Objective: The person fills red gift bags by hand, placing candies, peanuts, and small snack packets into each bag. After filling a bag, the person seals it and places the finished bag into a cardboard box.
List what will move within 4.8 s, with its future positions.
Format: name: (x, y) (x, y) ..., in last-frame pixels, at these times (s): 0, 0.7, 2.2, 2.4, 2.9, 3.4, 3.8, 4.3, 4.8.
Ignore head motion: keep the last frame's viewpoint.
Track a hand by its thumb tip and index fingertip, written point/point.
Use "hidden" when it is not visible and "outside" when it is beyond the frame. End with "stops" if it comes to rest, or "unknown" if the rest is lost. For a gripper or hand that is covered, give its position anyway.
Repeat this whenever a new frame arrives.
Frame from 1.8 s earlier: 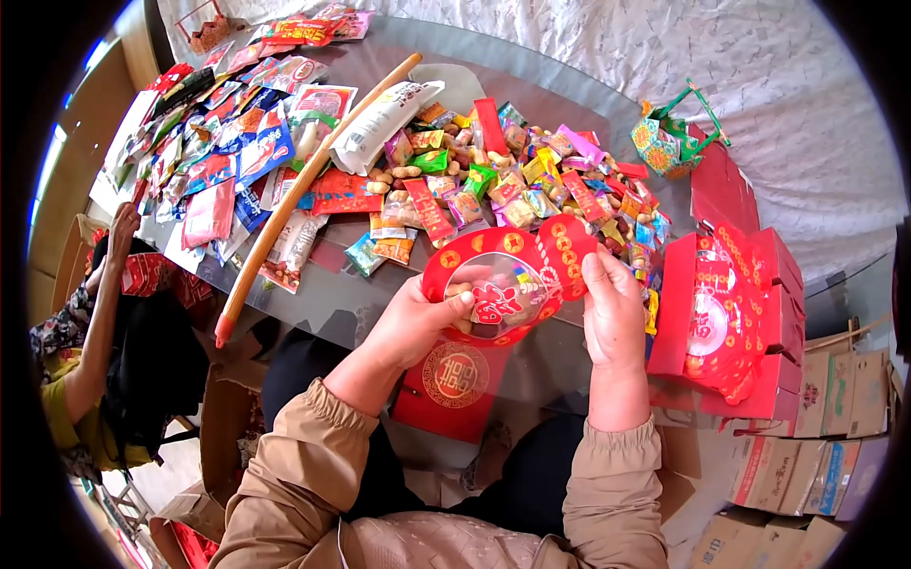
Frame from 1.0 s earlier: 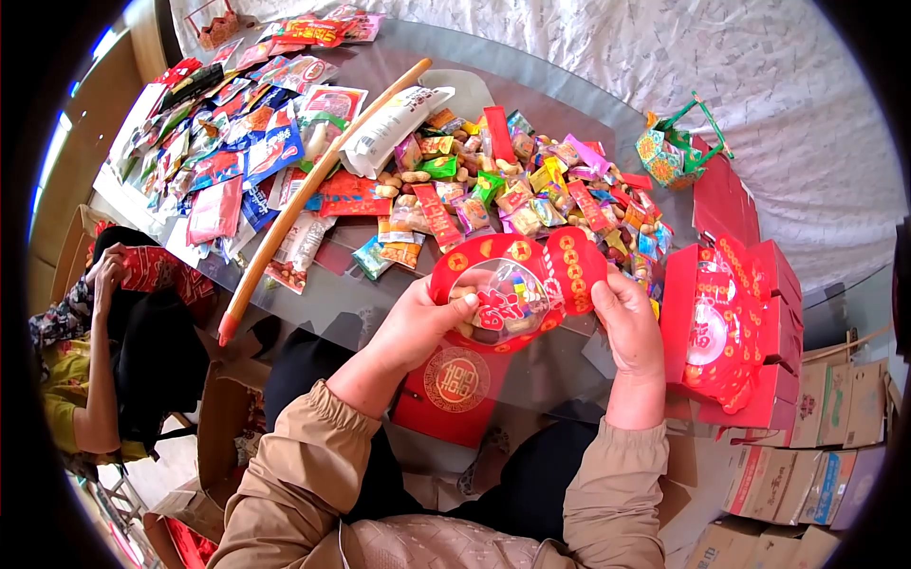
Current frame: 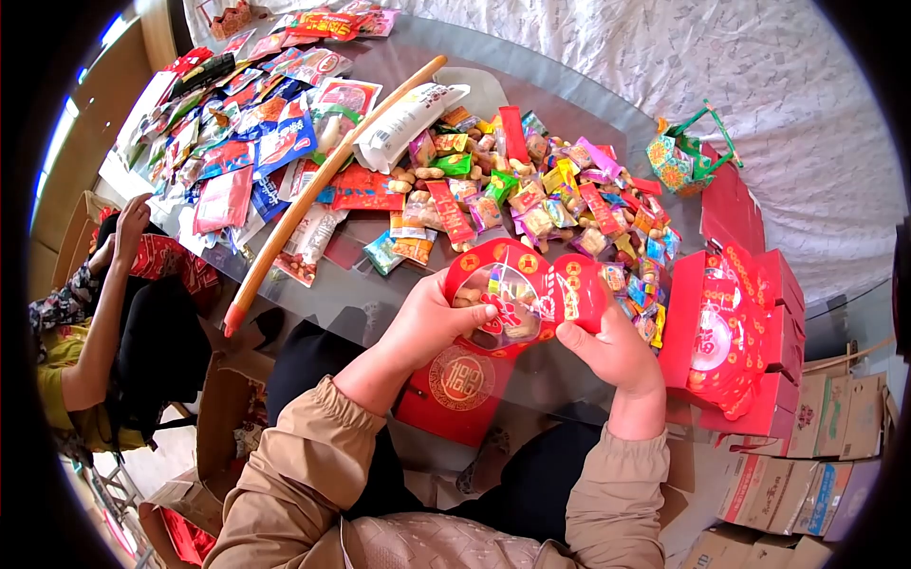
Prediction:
red gift bag with clear window: (521, 296) (519, 294) (519, 311) (519, 308) (501, 290) (518, 322) (514, 307) (523, 307) (529, 305)
small blue snack packet: (626, 307) (626, 307) (626, 307) (626, 307) (626, 307) (626, 307) (622, 312) (644, 287) hidden
left hand: (493, 306)/(492, 279) (497, 310)/(502, 283) (509, 307)/(514, 286) (505, 303)/(509, 282) (474, 286)/(478, 263) (482, 317)/(491, 290) (482, 301)/(488, 277) (497, 305)/(501, 281) (500, 302)/(504, 279)
right hand: (554, 329)/(552, 287) (538, 337)/(543, 279) (534, 327)/(539, 289) (543, 324)/(545, 291) (673, 262)/(665, 248) (655, 273)/(657, 260) (621, 311)/(633, 300) (644, 281)/(647, 270) (615, 290)/(597, 295)

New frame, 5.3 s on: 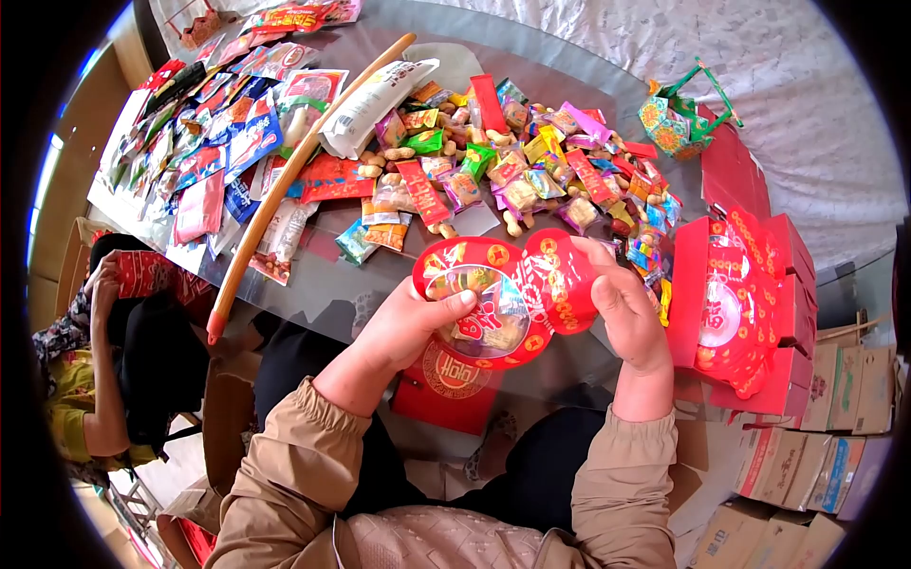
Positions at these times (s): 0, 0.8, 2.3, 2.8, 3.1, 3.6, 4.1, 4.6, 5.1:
red gift bag with clear window: (498, 296) (495, 295) (486, 289) (489, 292) (498, 295) (477, 259) (480, 278) (488, 283) (483, 285)
long red snack sachet: (592, 181) (592, 181) (591, 178) (600, 226) (599, 232) (597, 244) (595, 257) (563, 248) hidden
left hand: (475, 293)/(480, 268) (480, 299)/(479, 268) (460, 296)/(460, 260) (461, 301)/(464, 261) (472, 305)/(476, 261) (448, 273)/(445, 234) (459, 284)/(458, 255) (467, 289)/(469, 260) (461, 284)/(464, 259)
right hand: (593, 277)/(562, 279) (537, 301)/(536, 280) (604, 219)/(609, 196) (621, 210)/(627, 195) (528, 273)/(511, 231) (537, 256)/(536, 229) (610, 245)/(614, 230) (564, 246)/(563, 234) (562, 252)/(567, 239)

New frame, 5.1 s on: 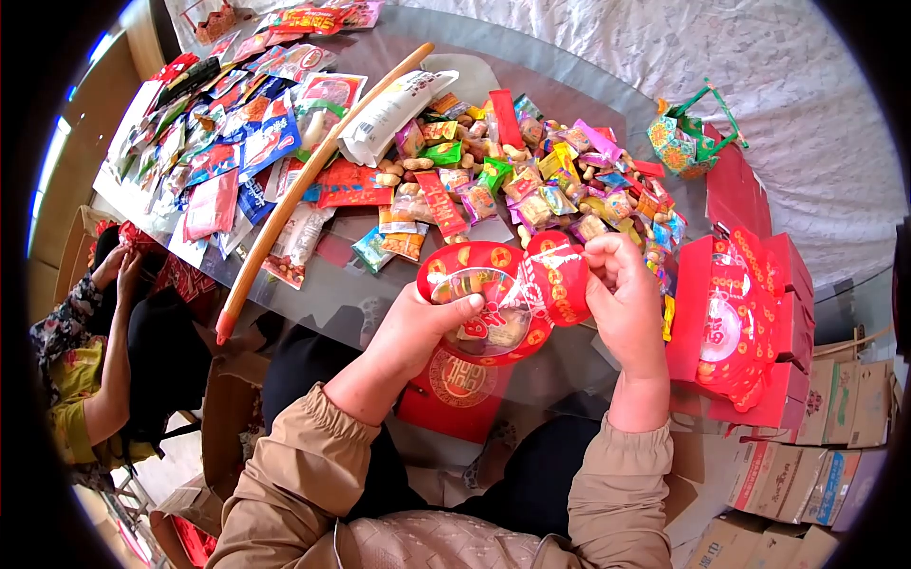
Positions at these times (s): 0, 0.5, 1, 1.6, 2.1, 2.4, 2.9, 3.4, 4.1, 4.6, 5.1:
red gift bag with clear window: (501, 297) (501, 297) (504, 297) (538, 380) (531, 405) (509, 328) (499, 290) (501, 288) (499, 303) (495, 289) (497, 286)
long red snack sachet: (440, 202) (440, 202) (440, 202) (440, 202) (440, 204) (495, 196) (630, 215) (629, 258) (573, 271) hidden hidden
left hand: (480, 296)/(483, 272) (480, 294)/(483, 270) (488, 302)/(488, 270) (503, 382)/(521, 343) (490, 406)/(518, 372) (473, 341)/(490, 292) (474, 306)/(478, 261) (478, 297)/(478, 258) (483, 305)/(485, 274) (474, 292)/(477, 265) (477, 292)/(478, 262)
right hand: (578, 268)/(583, 256) (564, 281)/(554, 263) (582, 277)/(552, 275) (641, 246)/(612, 236) (460, 268)/(455, 237) (529, 234)/(521, 214) (653, 245)/(676, 230) (671, 258)/(677, 239) (577, 291)/(571, 281) (591, 266)/(577, 272) (571, 277)/(583, 237)

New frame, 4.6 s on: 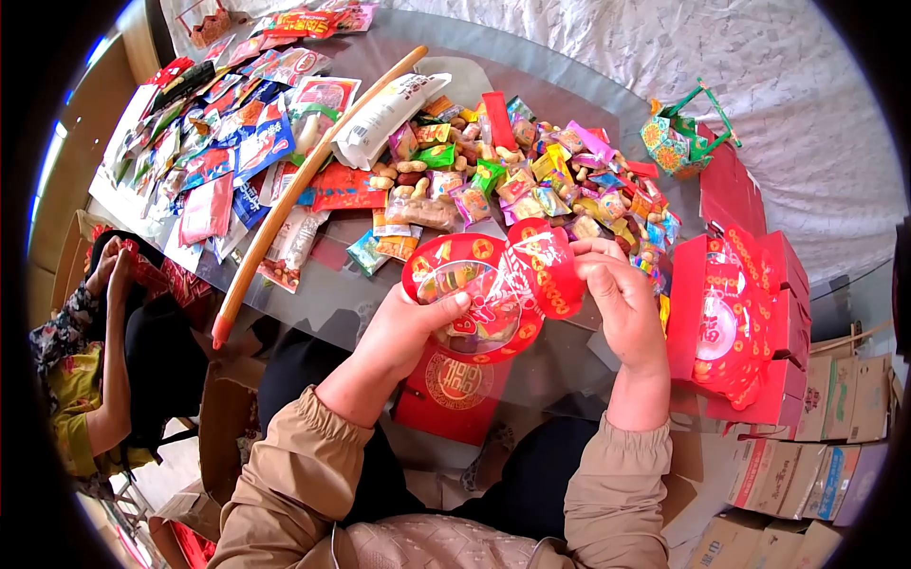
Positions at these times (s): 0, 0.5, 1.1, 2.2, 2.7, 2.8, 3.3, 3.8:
red gift bag with clear window: (490, 290) (491, 288) (534, 301) (638, 461) (627, 456) (627, 456) hidden hidden
left hand: (468, 294)/(471, 266) (472, 294)/(472, 263) (484, 276)/(502, 283) (527, 373)/(507, 386) (526, 373)/(507, 387) (526, 374)/(507, 389) (527, 378)/(508, 391) (519, 394)/(504, 403)
right hand: (584, 266)/(571, 272) (565, 277)/(576, 237) (591, 260)/(587, 258) (632, 471)/(634, 470) (604, 460)/(611, 448) (602, 457)/(618, 441) (622, 458)/(624, 465) (608, 458)/(604, 447)

